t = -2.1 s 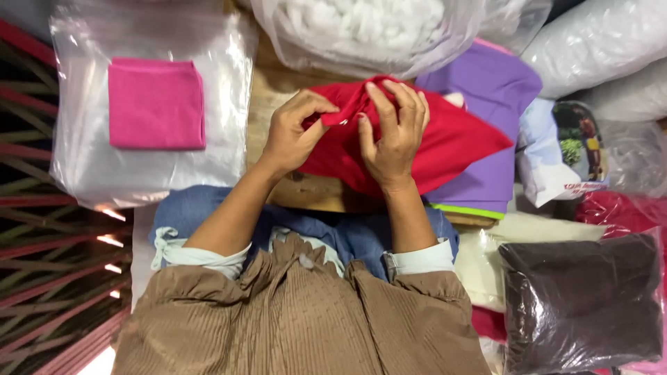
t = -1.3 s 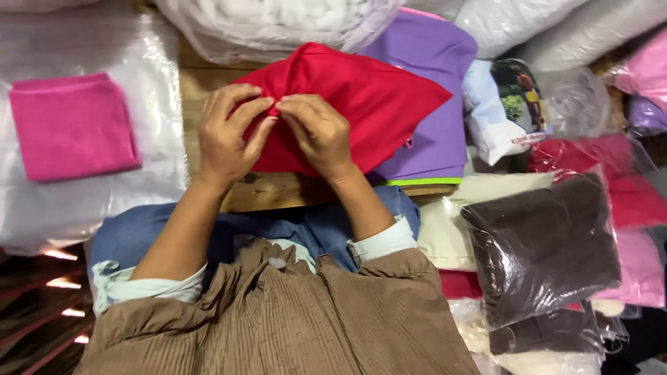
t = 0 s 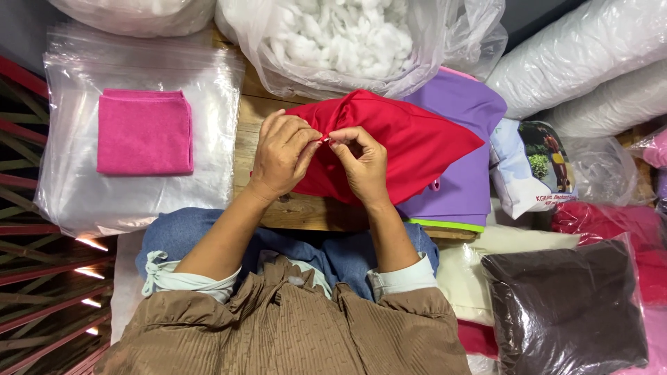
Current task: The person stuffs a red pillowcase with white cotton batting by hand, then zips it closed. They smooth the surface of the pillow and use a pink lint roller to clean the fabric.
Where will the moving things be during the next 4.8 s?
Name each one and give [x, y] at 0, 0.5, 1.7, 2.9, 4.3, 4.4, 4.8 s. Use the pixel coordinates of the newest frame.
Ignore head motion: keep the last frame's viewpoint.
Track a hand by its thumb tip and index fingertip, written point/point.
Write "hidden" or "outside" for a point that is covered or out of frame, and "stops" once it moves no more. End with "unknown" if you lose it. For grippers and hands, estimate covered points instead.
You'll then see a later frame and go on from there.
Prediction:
red pillowcase: [375, 146] [344, 154] [329, 128] [318, 157] stops
left hand: [321, 138]/[319, 136] [253, 94]/[255, 96] [258, 149]/[254, 146] [300, 137]/[300, 127] [291, 168]/[297, 159] [293, 172]/[298, 156] [296, 130]/[300, 131]
right hand: [328, 146]/[330, 137] [405, 134]/[402, 124] [405, 159]/[416, 149] [375, 173]/[368, 164] [367, 187]/[352, 145] [370, 173]/[358, 139] [382, 144]/[373, 127]

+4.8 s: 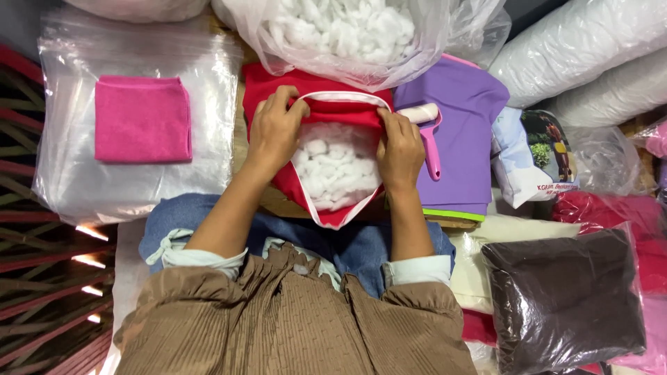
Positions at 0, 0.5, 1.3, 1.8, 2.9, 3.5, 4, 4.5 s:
handful of white cotton: hidden hidden hidden hidden hidden hidden [378, 23] [344, 129]
left hand: [299, 113]/[303, 114] [309, 155]/[310, 148] [299, 171]/[308, 156] [289, 92]/[290, 101] [312, 156]/[315, 137] [352, 43]/[366, 2] [351, 34]/[362, 21] [323, 175]/[333, 163]
right hand: [386, 128]/[377, 110] [358, 168]/[352, 145] [353, 185]/[346, 153] [366, 115]/[362, 92] [351, 160]/[346, 127] [380, 38]/outside [393, 29]/[391, 15] [367, 137]/[367, 116]

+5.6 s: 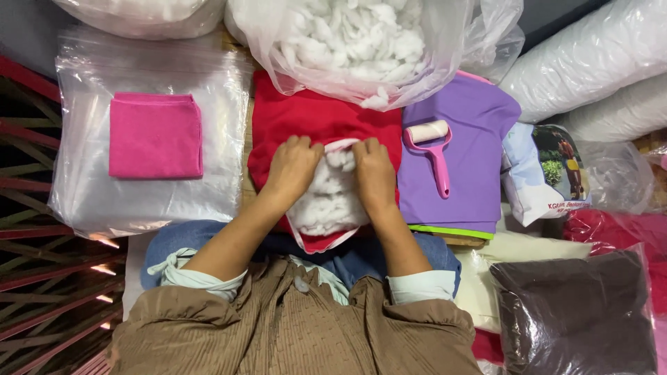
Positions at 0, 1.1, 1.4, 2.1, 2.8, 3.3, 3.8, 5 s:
left hand: [316, 154]/[314, 154] [326, 178]/[327, 168] [318, 160]/[319, 153] [296, 148]/[302, 147] [318, 160]/[318, 159] [319, 175]/[320, 164] [319, 169]/[324, 150] [367, 343]/[386, 346]
right hand: [360, 156]/[356, 155] [361, 179]/[355, 160] [365, 172]/[361, 162] [358, 154]/[349, 145] [357, 182]/[354, 170] [359, 169]/[359, 149] [344, 185]/[339, 159] [357, 172]/[358, 154]

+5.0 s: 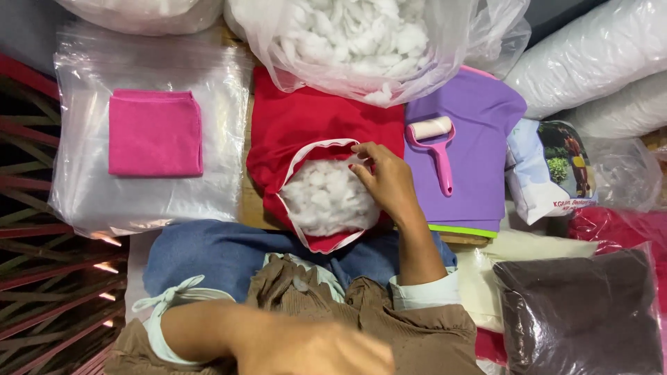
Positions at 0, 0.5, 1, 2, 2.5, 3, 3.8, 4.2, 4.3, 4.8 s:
handful of white cotton: hidden hidden hidden hidden hidden [377, 18] [379, 132] [348, 167] [342, 165] [325, 167]
left hand: [362, 347]/[382, 350] [313, 357]/[314, 374] [315, 170]/[315, 161] [323, 290]/[349, 287] [366, 98]/[374, 86] [361, 36]/[370, 9] [325, 143]/[328, 111] [310, 166]/[320, 146] [301, 169]/[306, 153] [321, 183]/[321, 155]
right hand: [353, 169]/[354, 151] [348, 173]/[344, 151] [349, 172]/[348, 167] [358, 154]/[357, 144] [383, 108]/[386, 80] [381, 46]/outside [383, 147]/[388, 123] [353, 175]/[348, 155] [352, 172]/[346, 155] [339, 174]/[338, 154]

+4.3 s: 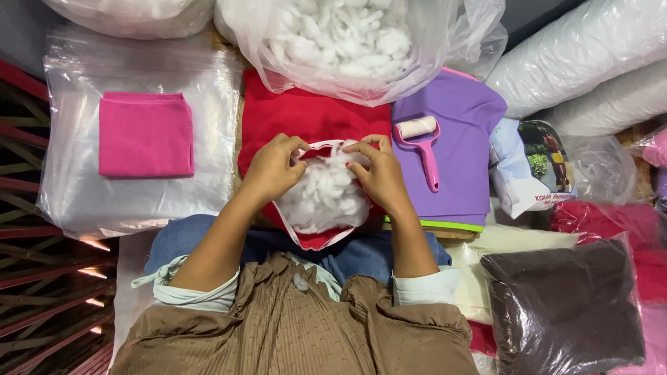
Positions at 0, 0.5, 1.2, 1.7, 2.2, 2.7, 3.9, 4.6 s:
handful of white cotton: [342, 162] [325, 165] [327, 161] [331, 168] [334, 165] [334, 170] hidden hidden
left hand: [302, 167]/[306, 151] [321, 180]/[321, 153] [310, 163]/[307, 161] [317, 175]/[315, 158] [305, 160]/[300, 160] [288, 173]/[281, 177] [318, 205]/[313, 185] [311, 178]/[320, 150]
right hand: [351, 169]/[345, 153] [339, 172]/[338, 152] [352, 175]/[351, 168] [357, 170]/[351, 156] [368, 161]/[365, 151] [391, 159]/[384, 153] [336, 204]/[329, 178] [328, 185]/[329, 151]

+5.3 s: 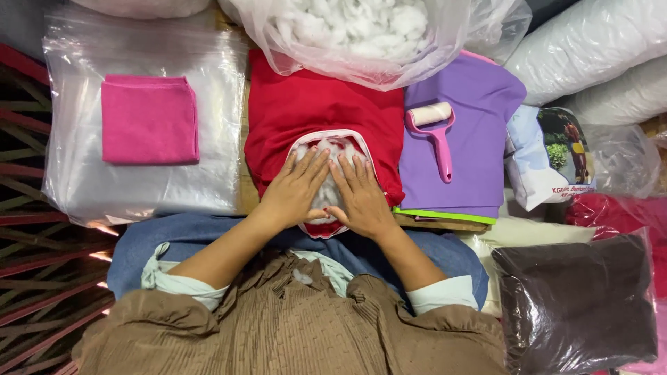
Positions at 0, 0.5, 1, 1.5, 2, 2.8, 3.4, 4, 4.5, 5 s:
handful of white cotton: hidden hidden [339, 4] [371, 80] [336, 152] [329, 156] [332, 159] hidden hidden hidden
small white cotton tuft: hidden hidden hidden hidden [336, 127] [310, 109] [310, 109] [310, 109] [310, 109] [330, 118]
left hand: [325, 217]/[328, 163] [328, 149]/[325, 102] [324, 19]/[325, 20] [357, 90]/[363, 85] [320, 164]/[326, 158] [326, 171]/[333, 147] [309, 169]/[317, 167] [319, 186]/[314, 180] [291, 108]/[290, 97] [312, 122]/[315, 113]
right hand: [327, 208]/[331, 164] [352, 129]/[347, 107] [338, 18]/[338, 21] [376, 99]/[393, 54] [343, 174]/[349, 128] [341, 160]/[339, 147] [336, 172]/[337, 140] [366, 171]/[371, 151] [340, 125]/[342, 112] [345, 120]/[342, 116]

